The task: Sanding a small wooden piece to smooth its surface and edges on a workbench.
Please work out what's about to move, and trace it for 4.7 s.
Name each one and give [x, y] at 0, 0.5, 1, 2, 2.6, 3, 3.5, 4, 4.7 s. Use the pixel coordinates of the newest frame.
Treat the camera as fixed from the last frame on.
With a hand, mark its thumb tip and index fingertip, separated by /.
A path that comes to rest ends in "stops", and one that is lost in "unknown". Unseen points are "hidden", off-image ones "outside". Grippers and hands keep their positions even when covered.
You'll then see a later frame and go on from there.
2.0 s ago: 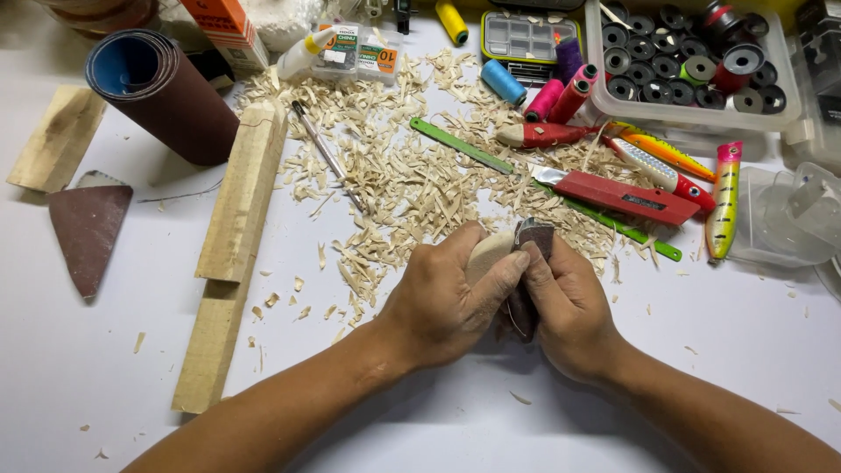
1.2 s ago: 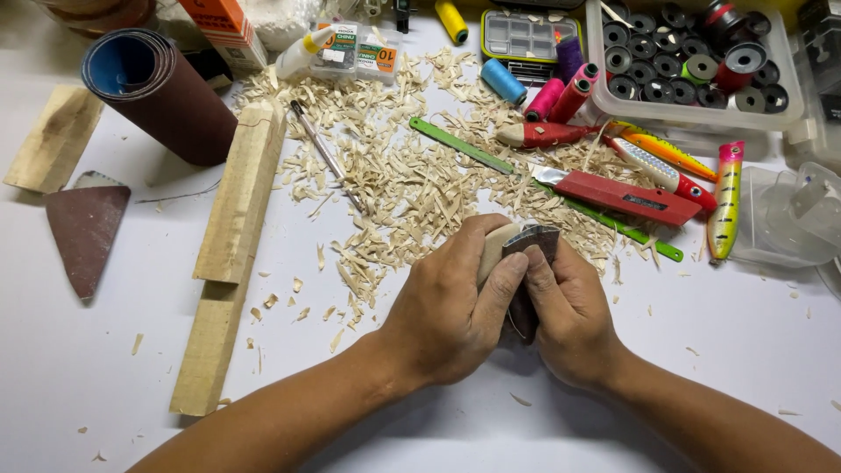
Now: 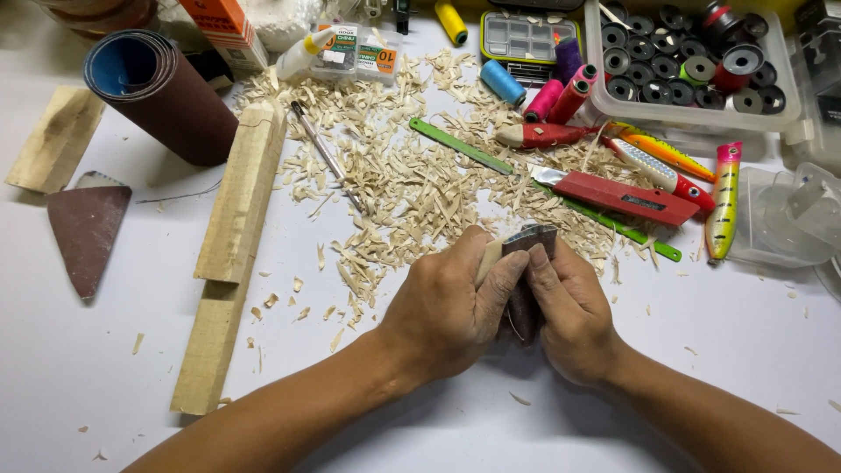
carved wooden lure body: [489, 261] [497, 243] [499, 243] [497, 234] [493, 246] [498, 231] [492, 246] [484, 237] [488, 253]
folded piece of sandpaper: [526, 279] [521, 277] [523, 279] [521, 280] [520, 279] [520, 279] [521, 279] [514, 273] [522, 256]
left hand: [518, 262]/[490, 279] [510, 257]/[509, 223] [516, 261]/[514, 227] [509, 257]/[500, 206] [509, 256]/[510, 244] [509, 252]/[507, 199] [510, 255]/[505, 249] [504, 249]/[499, 183] [475, 220]/[495, 233]
right hand: [533, 251]/[511, 280] [523, 251]/[512, 285] [527, 254]/[512, 282] [522, 251]/[508, 285] [529, 254]/[507, 281] [522, 252]/[501, 272] [529, 253]/[509, 283] [516, 260]/[491, 265] [516, 263]/[494, 247]

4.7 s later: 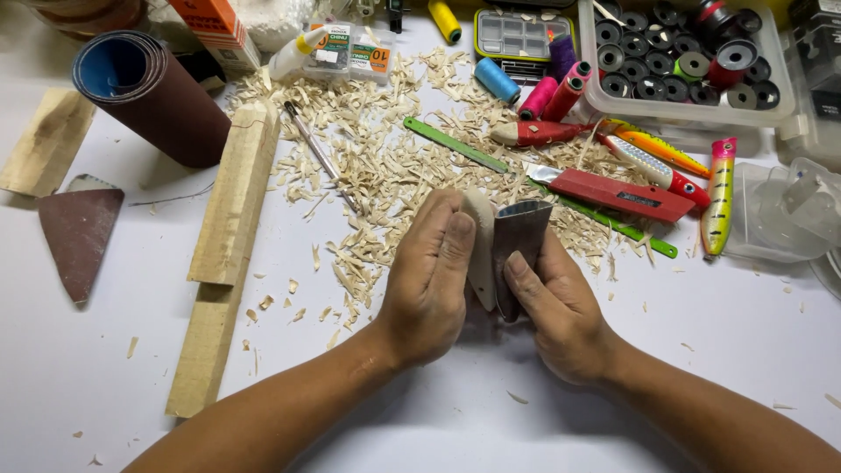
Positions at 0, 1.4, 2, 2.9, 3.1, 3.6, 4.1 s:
carved wooden lure body: [481, 251] [490, 249] [512, 268] [498, 262] [485, 247] [507, 261] [485, 243]
folded piece of sandpaper: [516, 254] [527, 242] [549, 225] [524, 235] [511, 252] [527, 225] [509, 238]
left hand: [467, 218]/[488, 231] [504, 243]/[513, 228] [517, 345]/[510, 188] [516, 333]/[501, 178] [513, 317]/[490, 170] [508, 319]/[505, 184] [496, 301]/[481, 163]
right hand: [510, 261]/[489, 245] [521, 234]/[515, 259] [546, 221]/[521, 219] [518, 245]/[493, 207] [510, 265]/[491, 197] [526, 227]/[494, 212] [511, 245]/[475, 232]

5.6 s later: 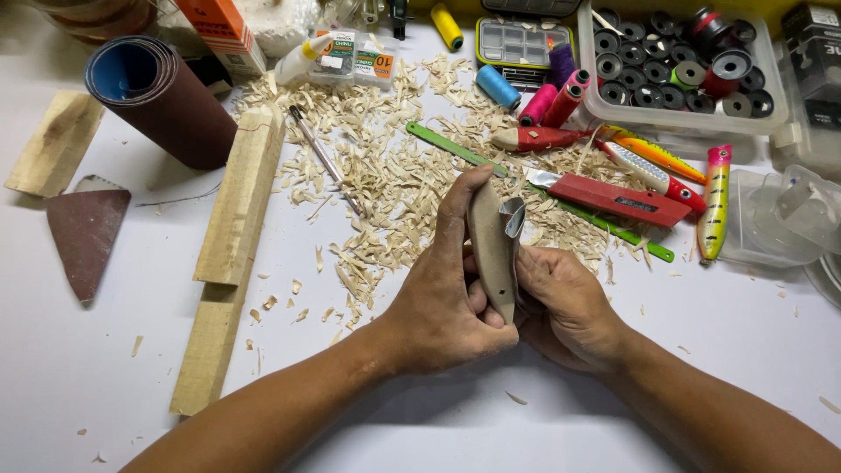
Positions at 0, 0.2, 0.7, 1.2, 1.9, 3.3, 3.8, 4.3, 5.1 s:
carved wooden lure body: [491, 254] [494, 255] [501, 261] [488, 240] [482, 248] [498, 254] [497, 254] [469, 217] [497, 258]
folded piece of sandpaper: [514, 240] [516, 239] [521, 236] [511, 232] [502, 243] [518, 226] [510, 222] [500, 257] [524, 228]
left hand: [498, 316]/[495, 170] [502, 321]/[494, 171] [526, 326]/[499, 182] [503, 307]/[501, 163] [507, 317]/[486, 165] [491, 243]/[506, 246] [489, 238]/[502, 246] [470, 218]/[494, 227] [493, 250]/[500, 257]
right hand: [515, 260]/[473, 278] [517, 256]/[473, 275] [527, 240]/[488, 279] [514, 242]/[478, 258] [508, 256]/[478, 282] [522, 226]/[501, 289] [515, 226]/[498, 269] [490, 261]/[475, 267] [520, 227]/[500, 278]

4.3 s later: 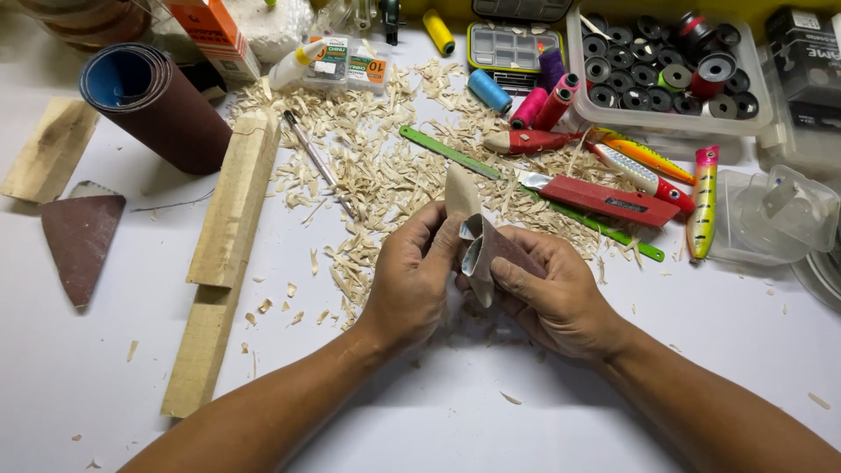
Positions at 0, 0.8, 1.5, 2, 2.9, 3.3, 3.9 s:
carved wooden lure body: [464, 217] [492, 257] [492, 255] [468, 222] [508, 274] [513, 269] [488, 267]
folded piece of sandpaper: [495, 256] [518, 228] [515, 229] [494, 262] [525, 228] [516, 218] [502, 243]
left hand: [465, 218]/[490, 227] [488, 249]/[495, 257] [484, 241]/[494, 256] [464, 226]/[495, 241] [500, 254]/[508, 263] [509, 264]/[505, 263] [475, 229]/[499, 250]
right hand: [485, 261]/[471, 266] [515, 226]/[496, 277] [508, 227]/[497, 264] [470, 268]/[473, 255] [529, 230]/[505, 250] [522, 225]/[501, 232] [503, 242]/[484, 231]

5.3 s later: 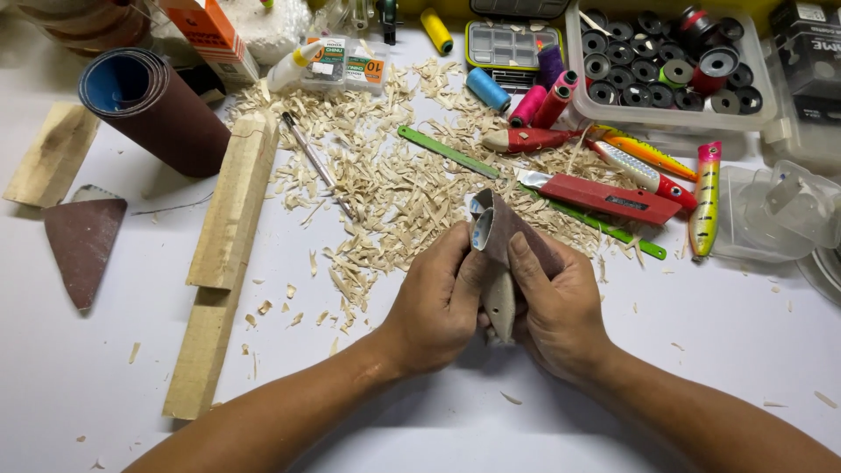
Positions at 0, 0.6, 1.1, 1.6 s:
carved wooden lure body: [497, 282] [513, 291] [507, 285] [496, 273]
folded piece of sandpaper: [510, 234] [531, 218] [520, 223] [515, 227]
left hand: [479, 242]/[495, 264] [511, 265]/[507, 285] [498, 252]/[498, 275] [491, 246]/[495, 269]
right hand: [512, 236]/[491, 278] [539, 213]/[508, 249] [521, 224]/[500, 254] [508, 236]/[485, 239]

